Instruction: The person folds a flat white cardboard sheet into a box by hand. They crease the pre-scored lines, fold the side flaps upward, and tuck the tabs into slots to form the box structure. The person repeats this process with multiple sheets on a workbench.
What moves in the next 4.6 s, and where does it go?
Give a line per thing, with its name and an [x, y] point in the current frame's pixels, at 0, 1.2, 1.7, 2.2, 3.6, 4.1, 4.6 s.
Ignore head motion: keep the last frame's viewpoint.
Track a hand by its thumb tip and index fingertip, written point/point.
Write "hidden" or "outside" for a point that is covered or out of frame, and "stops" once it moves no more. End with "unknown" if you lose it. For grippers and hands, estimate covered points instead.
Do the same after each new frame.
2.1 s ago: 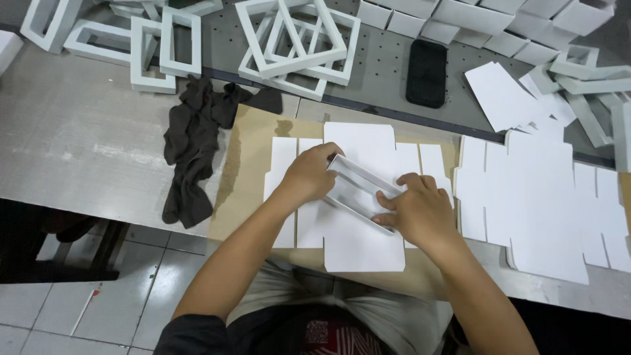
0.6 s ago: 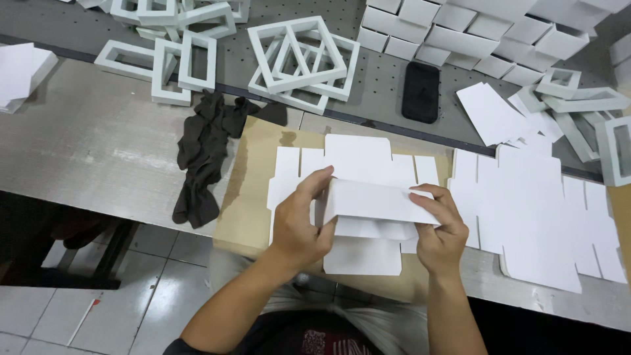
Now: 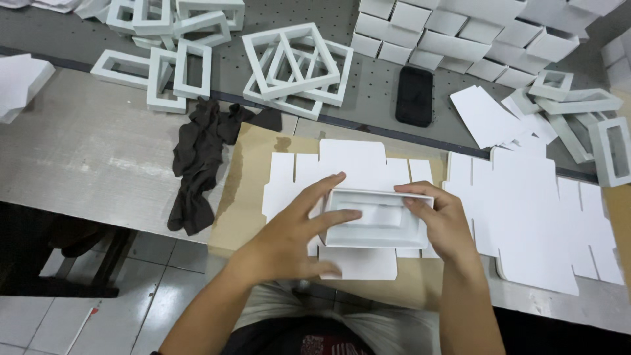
right hand: [406, 200]/[396, 189] [370, 178]/[370, 172] [368, 183]/[367, 176] [366, 185]/[366, 180] [363, 277]/[363, 249] [389, 266]/[370, 249] [376, 248]/[376, 223]

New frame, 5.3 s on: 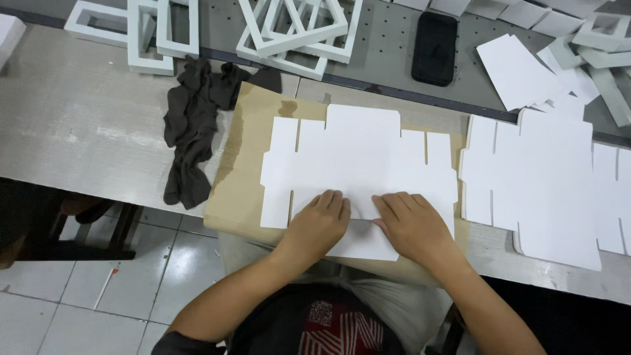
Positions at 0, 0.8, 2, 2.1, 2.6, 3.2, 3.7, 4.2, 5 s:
white die-cut cardboard sheet: [361, 177] [362, 178] [358, 179] [357, 179] [359, 180] [361, 178] [333, 179] [247, 92] [360, 171]
white die-cut cardboard sheet: [361, 185] [361, 185] [361, 185] [361, 185] [361, 185] [361, 185] [353, 238] [354, 192] [355, 181]
left hand: [336, 216]/[344, 202] [335, 186]/[352, 171] [346, 210]/[359, 171] [347, 208]/[359, 171] [347, 201]/[359, 171] [234, 205]/[244, 167] [259, 210]/[280, 209] [213, 208]/[200, 201] [346, 257]/[354, 249]
right hand: [376, 220]/[376, 200] [383, 188]/[379, 166] [365, 210]/[374, 177] [365, 209]/[374, 177] [366, 199]/[374, 176] [399, 195]/[391, 197] [362, 310]/[342, 265] [371, 259]/[347, 236] [362, 255]/[351, 231]

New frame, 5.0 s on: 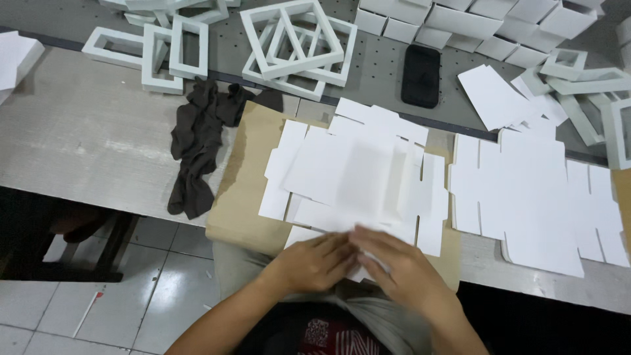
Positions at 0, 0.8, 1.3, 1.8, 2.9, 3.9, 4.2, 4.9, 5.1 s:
left hand: [348, 261]/[355, 253] [346, 224]/[359, 202] [345, 234]/[346, 216] [343, 203]/[362, 187] [364, 204]/[373, 189] [322, 226]/[334, 221] [336, 233]/[345, 226] [330, 214]/[341, 190] [332, 223]/[341, 209]
right hand: [363, 258]/[352, 236] [375, 233]/[370, 231] [363, 237]/[363, 221] [377, 210]/[376, 206] [365, 202]/[379, 173] [459, 201]/[440, 194] [359, 265]/[357, 227] [371, 224]/[384, 194] [371, 229]/[367, 205]

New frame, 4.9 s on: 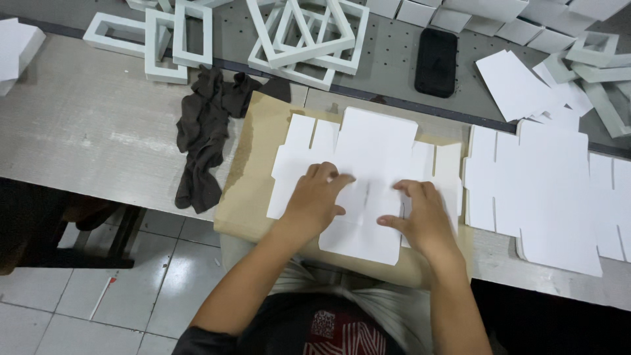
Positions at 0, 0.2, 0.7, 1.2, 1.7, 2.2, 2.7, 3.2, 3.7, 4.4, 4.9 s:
white die-cut cardboard sheet: [371, 178] [371, 179] [372, 180] [371, 178] [369, 181] [370, 181] [368, 184] [371, 179] [397, 167] [372, 167] [358, 162]
left hand: [339, 211]/[351, 186] [341, 219]/[350, 206] [339, 213]/[345, 208] [339, 188]/[366, 170] [360, 211]/[372, 176] [368, 209]/[375, 180] [368, 206]/[375, 178] [305, 202]/[316, 187] [304, 221]/[306, 210] [346, 230]/[364, 214] [361, 232]/[363, 210]
right hand: [381, 221]/[395, 191] [381, 226]/[377, 201] [381, 222]/[384, 207] [392, 194]/[391, 176] [377, 208]/[382, 186] [379, 203]/[378, 187] [382, 203]/[377, 184] [386, 205]/[388, 186] [454, 195]/[439, 196] [381, 234]/[382, 224] [383, 221]/[394, 187]

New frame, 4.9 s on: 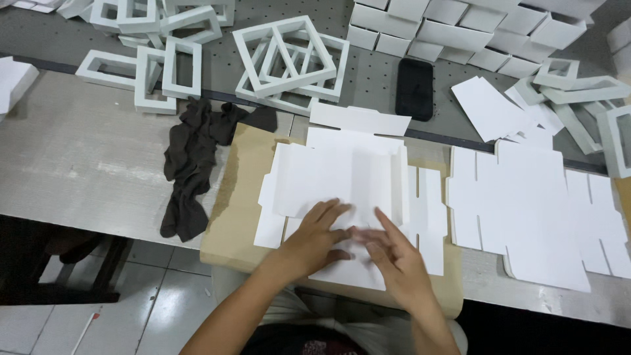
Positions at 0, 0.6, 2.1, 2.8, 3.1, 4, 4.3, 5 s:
white die-cut cardboard sheet: [345, 184] [350, 187] [349, 187] [349, 184] [351, 184] [353, 189] [348, 194] [360, 188]
left hand: [350, 254]/[353, 232] [344, 244]/[354, 233] [338, 230]/[349, 217] [354, 216]/[363, 198] [356, 216]/[367, 199] [361, 229]/[362, 229] [356, 227]/[360, 228] [367, 227]/[370, 226]
right hand: [371, 242]/[381, 208] [370, 247]/[365, 229] [378, 228]/[375, 223] [361, 213]/[366, 185] [362, 213]/[367, 184] [385, 232]/[390, 217] [382, 223]/[399, 215] [374, 224]/[371, 216]

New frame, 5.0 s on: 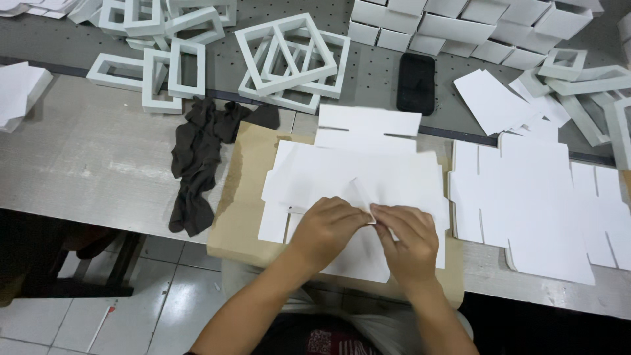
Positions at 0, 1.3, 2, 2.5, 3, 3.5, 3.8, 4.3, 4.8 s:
white die-cut cardboard sheet: [360, 182] [354, 180] [345, 174] [334, 212] [335, 202] [337, 202] [337, 203] [338, 202] [347, 203]
left hand: [367, 221]/[370, 220] [348, 241]/[347, 224] [335, 246]/[336, 220] [363, 241]/[379, 224] [360, 225]/[376, 213] [362, 225]/[377, 213] [362, 226]/[375, 211] [364, 228]/[380, 215] [256, 199]/[275, 190]
right hand: [374, 218]/[371, 210] [373, 249]/[359, 232] [375, 228]/[380, 210] [407, 202]/[425, 180] [396, 250]/[382, 239] [393, 229]/[398, 238] [392, 222]/[404, 207] [388, 224]/[389, 221] [410, 230]/[408, 226]

